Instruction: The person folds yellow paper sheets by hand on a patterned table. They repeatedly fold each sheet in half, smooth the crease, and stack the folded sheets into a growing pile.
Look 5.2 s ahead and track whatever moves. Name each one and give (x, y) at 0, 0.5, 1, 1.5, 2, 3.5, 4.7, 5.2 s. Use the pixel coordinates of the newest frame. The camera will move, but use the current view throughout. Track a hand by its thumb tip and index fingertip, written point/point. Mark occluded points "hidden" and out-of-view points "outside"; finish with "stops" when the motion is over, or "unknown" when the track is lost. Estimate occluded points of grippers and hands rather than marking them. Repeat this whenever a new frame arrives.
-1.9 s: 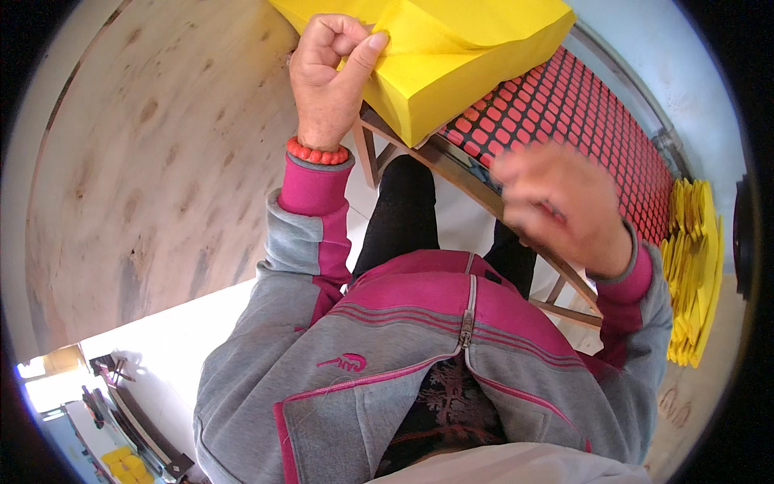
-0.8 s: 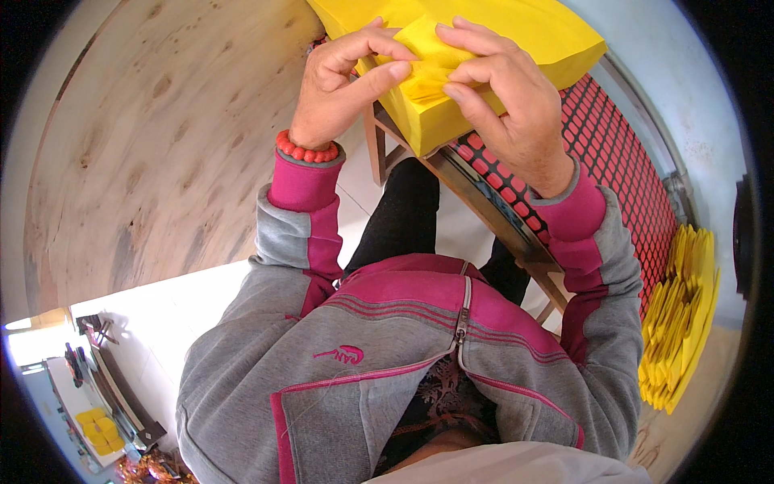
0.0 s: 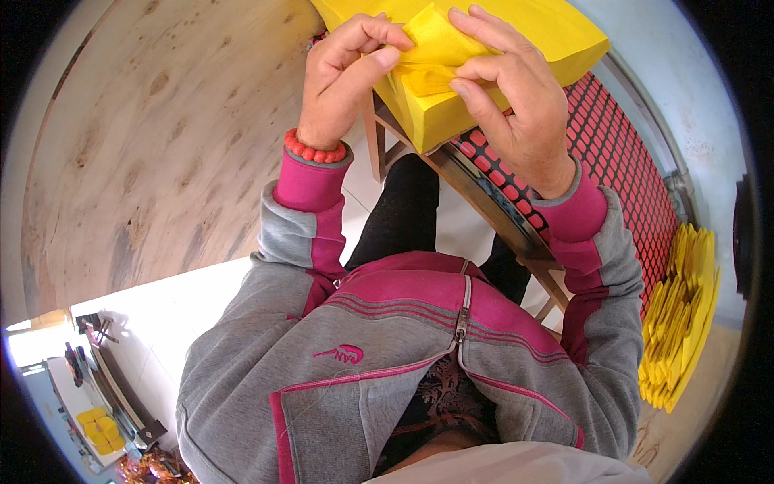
bunch of yellow paper sheets: (435, 31) (434, 32) (435, 28) (434, 31) (433, 30) (432, 30) (417, 11) (470, 3)
left hand: (394, 57)/(404, 42) (400, 73)/(407, 55) (407, 56)/(406, 49) (397, 72)/(408, 52) (409, 74)/(406, 58) (401, 69)/(409, 60) (360, 42)/(375, 33) (332, 46)/(351, 43)
right hand: (459, 78)/(472, 71) (459, 79)/(472, 71) (459, 81)/(467, 64) (459, 78)/(470, 68) (458, 80)/(465, 68) (457, 79)/(465, 69) (492, 197)/(493, 194) (489, 182)/(492, 171)

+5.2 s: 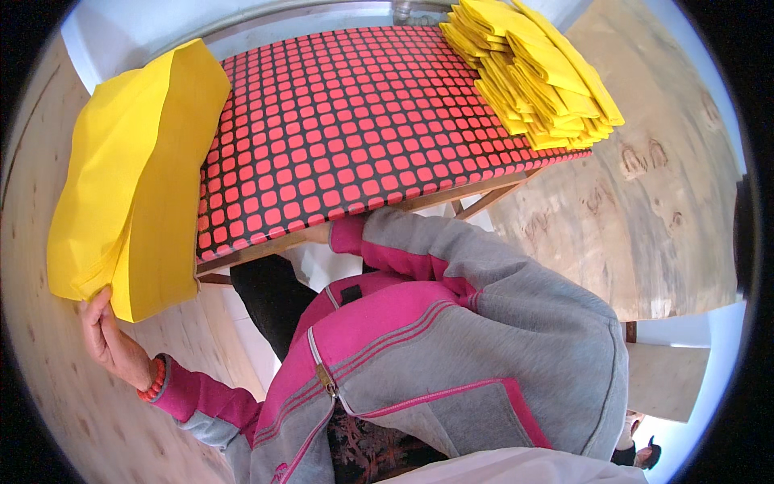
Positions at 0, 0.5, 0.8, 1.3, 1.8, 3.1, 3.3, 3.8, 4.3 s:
bunch of yellow paper sheets: (111, 169) (102, 223) (84, 260) (91, 257) stops
left hand: (101, 309)/(103, 293) (112, 302)/(117, 285) (109, 296)/(114, 279) (110, 298)/(116, 282) (117, 308)/(114, 283) (113, 302)/(113, 286) (112, 301)/(111, 286) (114, 293)/(115, 288) (115, 290)/(112, 288)
right hand: (278, 220)/(272, 209) (257, 318)/(248, 310) (139, 272)/(115, 264) (143, 270)/(122, 268) (131, 271)/(122, 262) (126, 265)/(121, 258) (129, 273)/(121, 261) (126, 266)/(113, 254) (129, 267)/(114, 256)

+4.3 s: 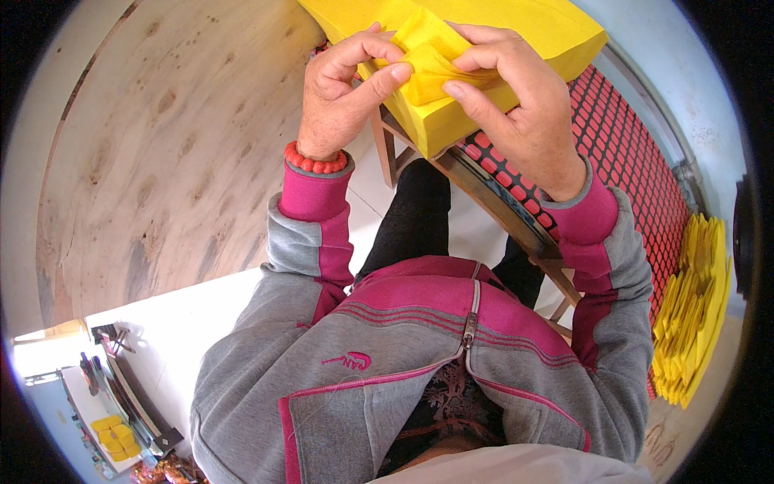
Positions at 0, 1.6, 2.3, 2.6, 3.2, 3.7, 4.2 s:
bunch of yellow paper sheets: (435, 31) (435, 33) (372, 17) (455, 0) (461, 3) (454, 23) (422, 19)
left hand: (404, 71)/(401, 66) (398, 60)/(401, 60) (352, 42)/(355, 41) (325, 57)/(339, 55) (330, 60)/(347, 57) (353, 65)/(372, 65) (380, 64)/(409, 67)
right hand: (458, 83)/(466, 63) (457, 86)/(471, 65) (484, 210)/(488, 205) (497, 197)/(499, 195) (512, 195)/(509, 186) (500, 291)/(510, 275) (462, 99)/(460, 76)

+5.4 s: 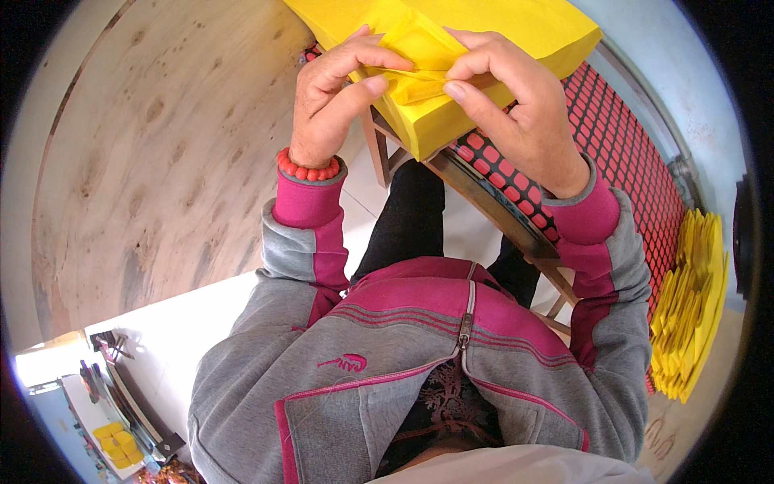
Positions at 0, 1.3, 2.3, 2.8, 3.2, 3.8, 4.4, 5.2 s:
bunch of yellow paper sheets: (426, 31) (425, 35) (425, 33) (426, 32) (427, 32) (427, 24) (462, 1) (546, 71)
left hand: (377, 83)/(399, 71) (384, 80)/(386, 61) (375, 72)/(386, 61) (377, 62)/(389, 62) (370, 57)/(390, 61) (383, 67)/(387, 80) (400, 65)/(398, 29) (488, 137)/(530, 134)
right hand: (455, 90)/(461, 77) (455, 86)/(461, 75) (452, 90)/(460, 75) (453, 91)/(461, 77) (455, 95)/(465, 76) (474, 70)/(473, 43) (447, 52)/(448, 37) (640, 90)/(576, 61)

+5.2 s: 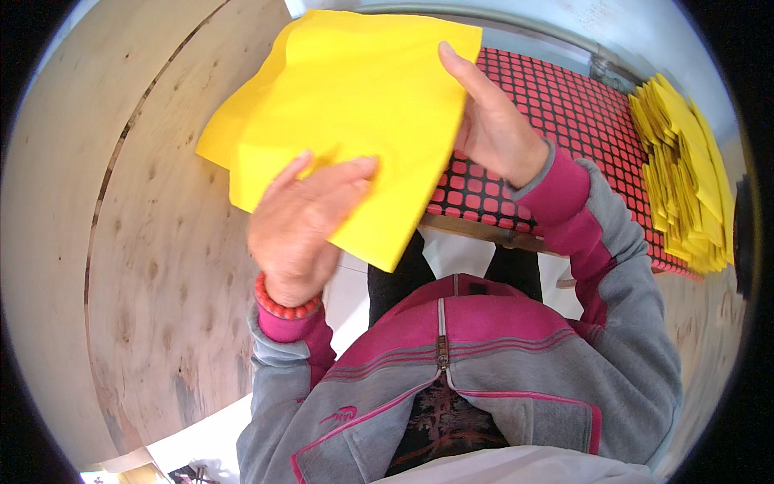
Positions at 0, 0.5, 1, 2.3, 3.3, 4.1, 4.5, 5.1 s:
bunch of yellow paper sheets: (357, 121) (504, 137) (529, 159) (531, 156) (542, 159) (549, 152) (549, 157) (546, 159)
left hand: (342, 200)/(361, 181) (565, 222)/(569, 216) (540, 135)/(540, 124) (532, 149)/(532, 113) (532, 156)/(529, 116) (530, 152)/(524, 113) (528, 151)/(521, 111) (532, 156)/(542, 137)
right hand: (448, 58)/(397, 78) (561, 115)/(552, 108) (568, 125)/(563, 121) (575, 97)/(576, 102) (577, 110)/(578, 102) (591, 106)/(597, 118) (603, 124)/(600, 132) (604, 135)/(604, 133)

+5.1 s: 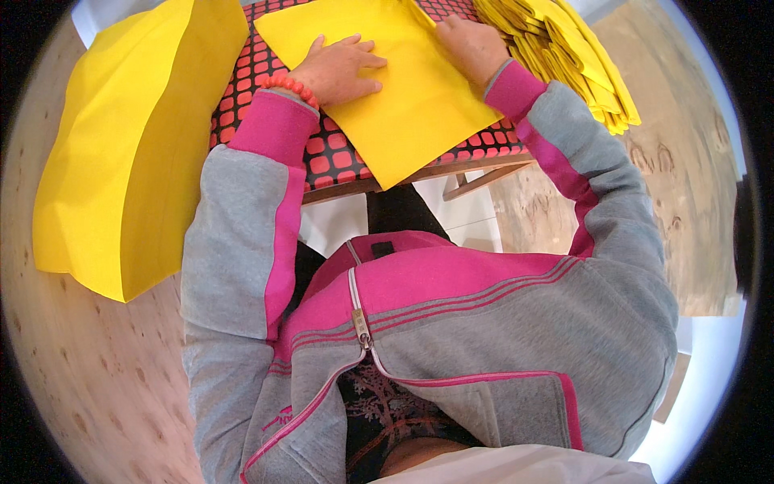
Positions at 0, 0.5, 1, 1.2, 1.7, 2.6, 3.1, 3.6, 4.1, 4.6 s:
bunch of yellow paper sheets: (389, 85) (400, 73) (396, 82) (406, 64) (384, 44) (402, 100) (392, 86) (389, 80) (394, 77) (383, 82)
left hand: (373, 88)/(378, 64) (380, 92)/(379, 65) (379, 87)/(369, 64) (368, 63)/(354, 41) (408, 105)/(384, 58) (373, 152)/(372, 156) (289, 138)/(293, 125) (270, 101)/(264, 102) (271, 103)/(263, 97) (268, 109)/(253, 85)
right hand: (451, 41)/(450, 39) (430, 14)/(430, 24) (422, 19)/(413, 3) (432, 14)/(435, 14) (454, 45)/(450, 42) (434, 171)/(431, 132) (503, 114)/(495, 102) (493, 81)/(495, 82) (487, 76)/(491, 70) (486, 81)/(491, 65)

